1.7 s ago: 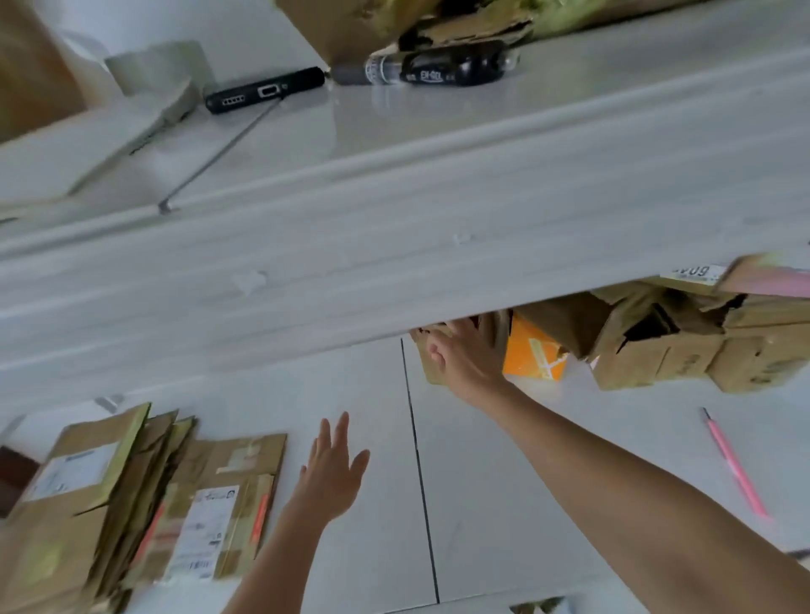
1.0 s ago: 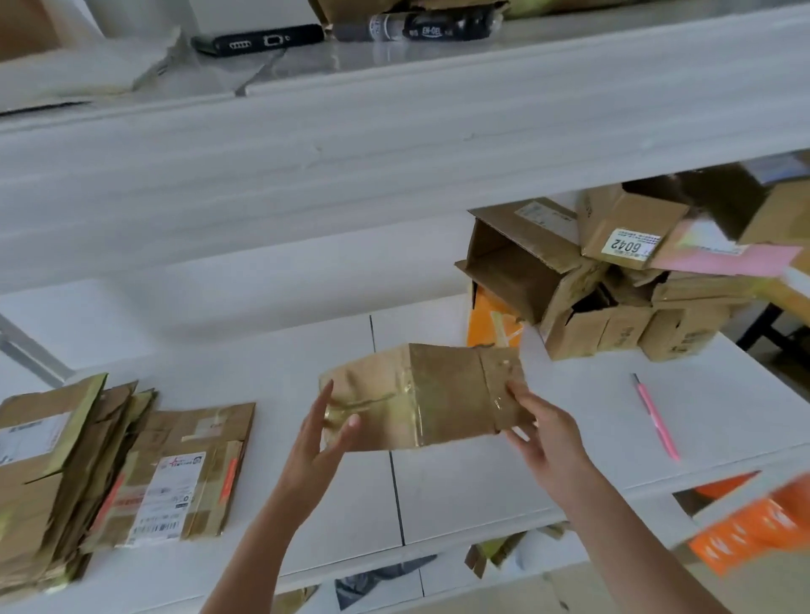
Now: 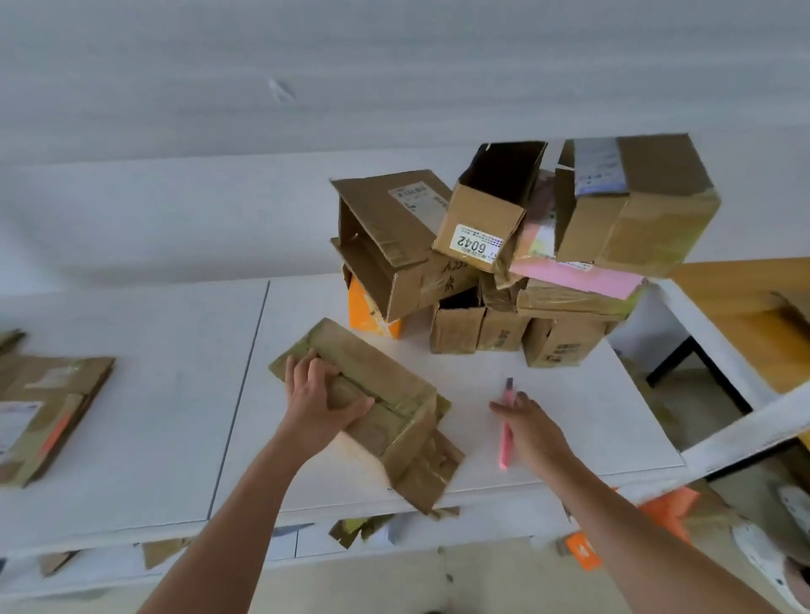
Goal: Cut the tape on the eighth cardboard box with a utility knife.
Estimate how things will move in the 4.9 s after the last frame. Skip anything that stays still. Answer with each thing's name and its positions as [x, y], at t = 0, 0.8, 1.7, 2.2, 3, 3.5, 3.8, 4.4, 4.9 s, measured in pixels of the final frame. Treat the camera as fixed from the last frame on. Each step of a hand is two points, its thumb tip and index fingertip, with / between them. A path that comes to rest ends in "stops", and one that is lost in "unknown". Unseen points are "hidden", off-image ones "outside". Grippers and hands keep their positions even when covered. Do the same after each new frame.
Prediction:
small brown cardboard box: [371, 405] [355, 417] [344, 430] [345, 433] [348, 431] [354, 428] [322, 415] stops
pink utility knife: [508, 424] [411, 386] [346, 350] [335, 365] [428, 477] [452, 482] [436, 401] [444, 424] [435, 425]
left hand: [370, 397]/[335, 368] [352, 415]/[333, 366] [316, 403]/[303, 374] [317, 403]/[303, 375] [318, 400]/[300, 375] [324, 384]/[292, 363] [279, 394]/[232, 366] [345, 443]/[333, 372] [344, 449]/[334, 373]
right hand: [496, 435]/[489, 406] [385, 366]/[380, 370] [328, 339]/[333, 349] [316, 354]/[323, 360] [388, 467]/[407, 483] [434, 439]/[430, 450] [421, 372]/[417, 385] [417, 392]/[414, 391] [409, 394]/[407, 398]

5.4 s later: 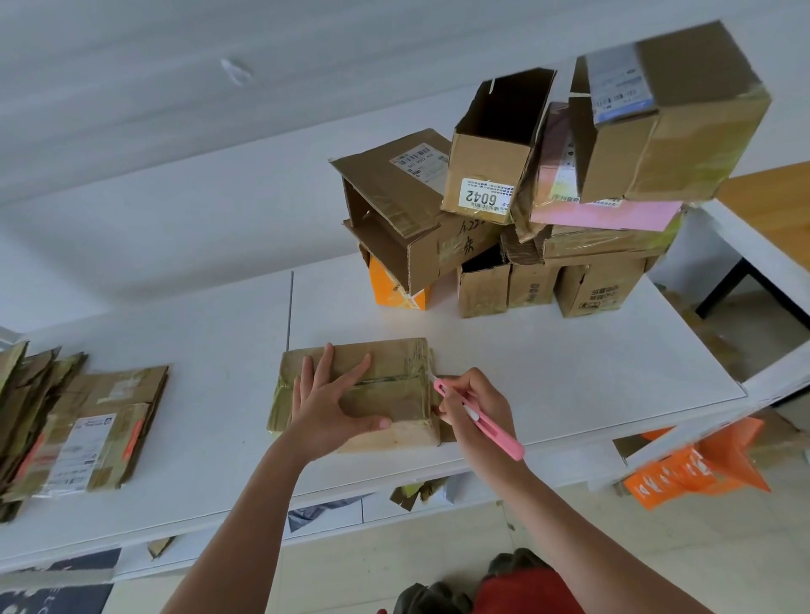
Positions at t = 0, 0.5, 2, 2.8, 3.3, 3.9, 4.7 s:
small brown cardboard box: [361, 395] [360, 395] [332, 411] [340, 410] [339, 408] [339, 408] [331, 407]
pink utility knife: [478, 419] [503, 434] [428, 357] [463, 394] [459, 390] [463, 419] [507, 397]
left hand: [391, 424]/[368, 354] [385, 423]/[367, 356] [316, 403]/[302, 431] [388, 416]/[349, 353] [379, 412]/[346, 354] [380, 413]/[348, 354] [350, 401]/[339, 356]
right hand: [447, 391]/[448, 398] [458, 411]/[463, 423] [400, 341]/[401, 346] [435, 363]/[434, 370] [429, 365]/[431, 373] [429, 390]/[435, 400] [486, 365]/[486, 366]

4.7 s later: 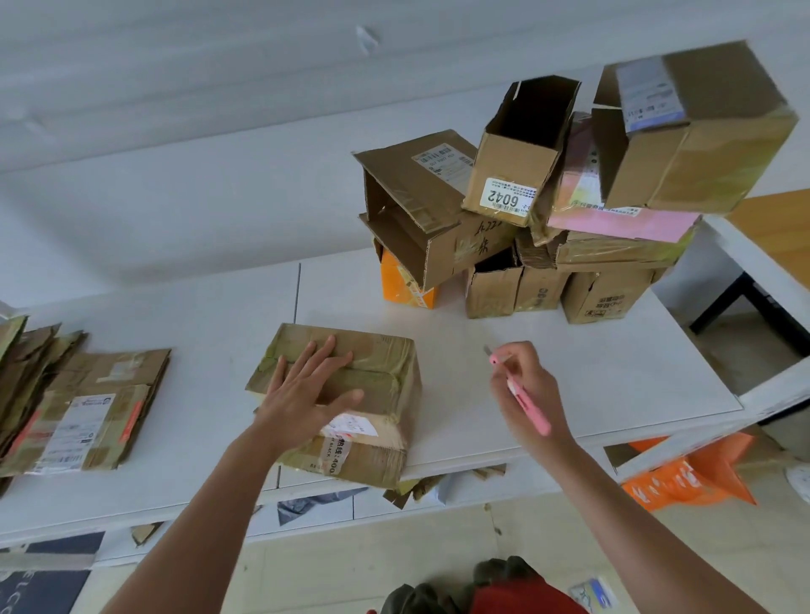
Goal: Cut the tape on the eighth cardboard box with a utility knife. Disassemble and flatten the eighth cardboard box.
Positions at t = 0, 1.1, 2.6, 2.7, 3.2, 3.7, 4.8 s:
small brown cardboard box: [342, 396] [294, 402] [312, 395] [303, 377] [307, 355] [310, 364] [288, 366]
pink utility knife: [520, 394] [485, 387] stops
left hand: [363, 391]/[350, 347] [295, 391]/[278, 395] [293, 398]/[287, 386] [280, 390]/[276, 368] [296, 363]/[266, 329] [298, 354]/[284, 318] [268, 371]/[255, 331]
right hand: [498, 363]/[498, 364] [336, 391]/[344, 379] [320, 370]/[330, 334] [306, 375]/[322, 315] [313, 335]/[324, 293] [318, 350]/[336, 317] [319, 353]/[311, 319]

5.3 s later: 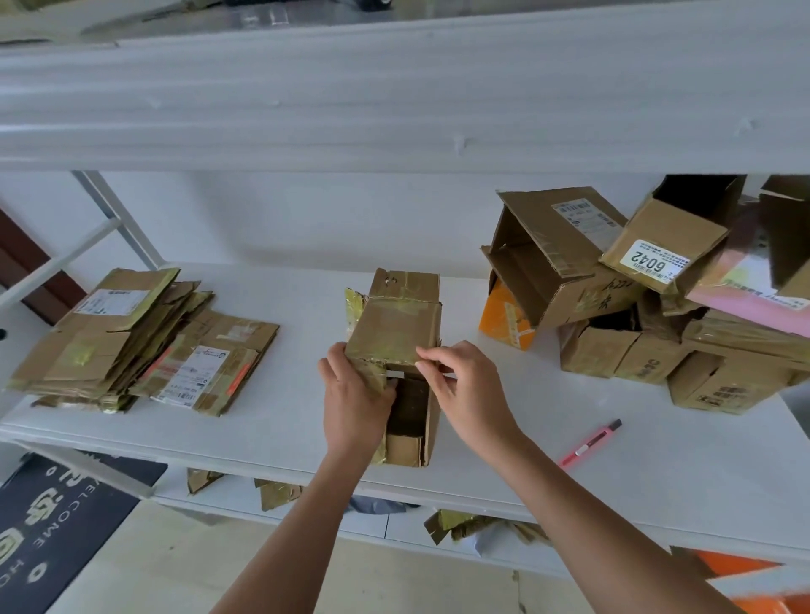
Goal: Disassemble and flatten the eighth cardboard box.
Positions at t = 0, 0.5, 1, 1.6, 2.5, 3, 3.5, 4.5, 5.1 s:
small brown cardboard box: [395, 362] [402, 361] [402, 347] [387, 330] [400, 383] [402, 385] [396, 388] [411, 388] [386, 400]
left hand: [394, 384]/[351, 348] [354, 410]/[372, 356] [375, 390]/[385, 338] [336, 333]/[323, 313] [337, 401]/[347, 400] [330, 395]/[334, 393] [350, 371]/[314, 361] [328, 417]/[342, 365] [330, 413]/[326, 424]
right hand: [421, 361]/[419, 344] [456, 345]/[444, 329] [445, 359]/[434, 344] [459, 371]/[470, 337] [429, 374]/[476, 322] [480, 376]/[476, 358] [472, 377]/[479, 354] [499, 371]/[490, 338] [477, 409]/[449, 400]

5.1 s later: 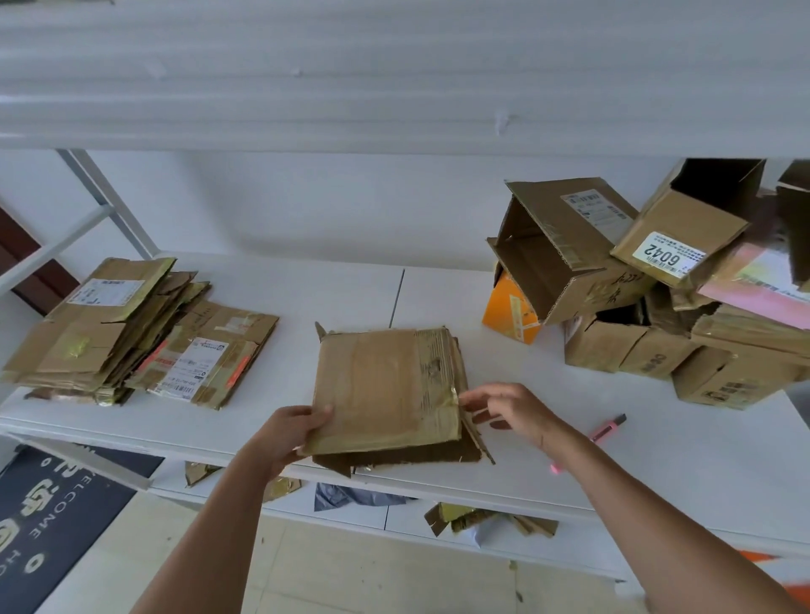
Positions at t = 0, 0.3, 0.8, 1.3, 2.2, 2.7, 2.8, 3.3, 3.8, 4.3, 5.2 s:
small brown cardboard box: [390, 395] [389, 408] [389, 403] [406, 395] [407, 380] [428, 371] [429, 369] [436, 373] [431, 399] [429, 412] [404, 409]
left hand: [333, 408]/[328, 418] [321, 435]/[320, 429] [419, 398]/[376, 369] [384, 451]/[426, 387] [335, 406]/[359, 355] [392, 403]/[340, 374] [402, 396]/[346, 378] [367, 423]/[369, 394] [386, 406]/[393, 385] [427, 449]/[408, 411] [352, 484]/[356, 488]
right hand: [483, 404]/[455, 395] [444, 410]/[448, 374] [461, 414]/[475, 401] [480, 371]/[481, 348] [446, 383]/[446, 380] [417, 364]/[439, 375] [419, 363]/[440, 373] [431, 369]/[441, 378] [455, 454]/[450, 451] [469, 440]/[480, 401] [424, 436]/[436, 395]

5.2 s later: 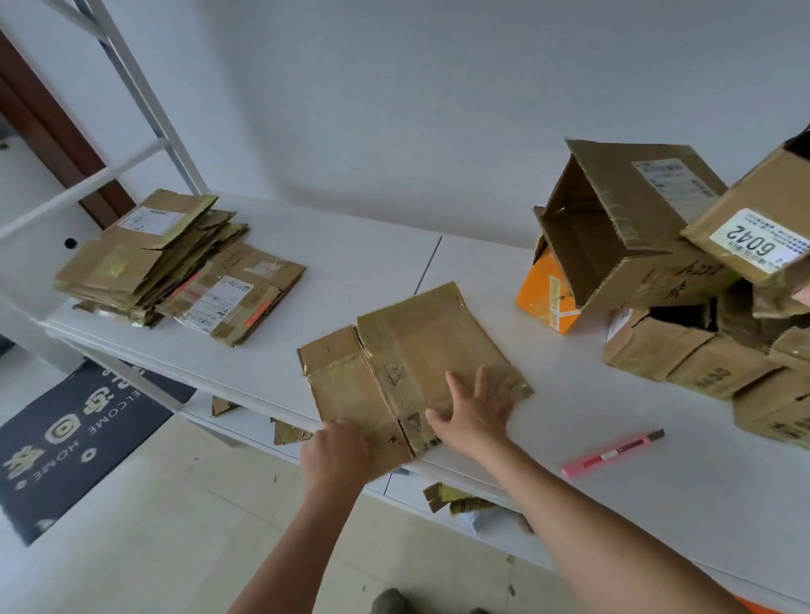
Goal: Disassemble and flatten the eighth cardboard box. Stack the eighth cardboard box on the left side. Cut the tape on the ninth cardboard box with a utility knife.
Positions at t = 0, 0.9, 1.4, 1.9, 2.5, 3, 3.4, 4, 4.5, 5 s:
small brown cardboard box: [408, 376] [364, 370] [358, 361] stops
oblong brown box with yellowish tape: outside outside outside outside outside outside outside [491, 330] [444, 413] [466, 427]
left hand: [345, 442]/[350, 448] [372, 408]/[355, 345] [471, 362]/[454, 309] outside/[749, 160] outside outside [786, 269]/[781, 249] [453, 409]/[472, 406] [419, 467]/[418, 485] [440, 409]/[433, 421]
right hand: [428, 409]/[449, 370] [387, 394]/[414, 361] [555, 373]/[573, 361] outside outside outside outside [509, 372]/[535, 309] [455, 408]/[489, 387] [474, 445]/[491, 435]

